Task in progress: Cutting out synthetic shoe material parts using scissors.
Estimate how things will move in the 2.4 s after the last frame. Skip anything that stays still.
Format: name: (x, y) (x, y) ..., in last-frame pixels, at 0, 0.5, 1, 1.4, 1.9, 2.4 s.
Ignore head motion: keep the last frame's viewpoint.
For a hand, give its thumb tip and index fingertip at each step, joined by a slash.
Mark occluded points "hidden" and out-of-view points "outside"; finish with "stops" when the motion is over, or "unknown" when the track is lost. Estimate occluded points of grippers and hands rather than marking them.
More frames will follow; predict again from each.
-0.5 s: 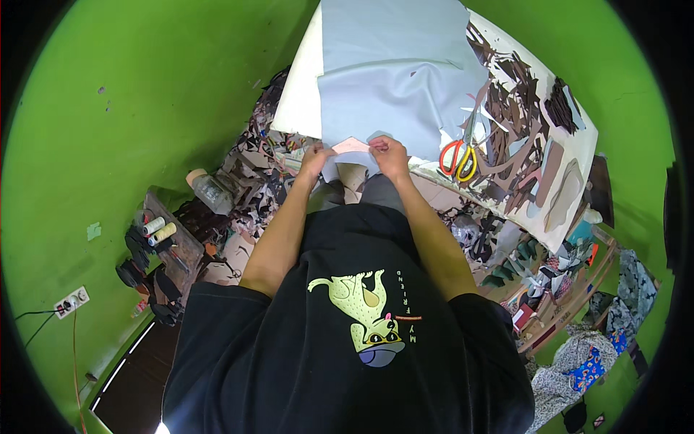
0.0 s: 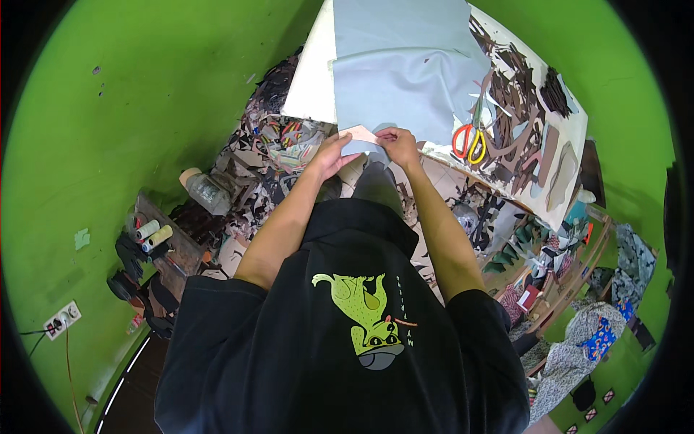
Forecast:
left hand: (351, 135)/(356, 134) (348, 135)/(351, 134) (351, 139)/(356, 140) (359, 139)/(362, 140) (382, 135)/(378, 135) (379, 131)/(373, 130)
right hand: (378, 139)/(378, 135) (399, 141)/(397, 146) (385, 149)/(393, 149) (388, 149)/(394, 150) (418, 142)/(420, 149) (461, 148)/(473, 139)

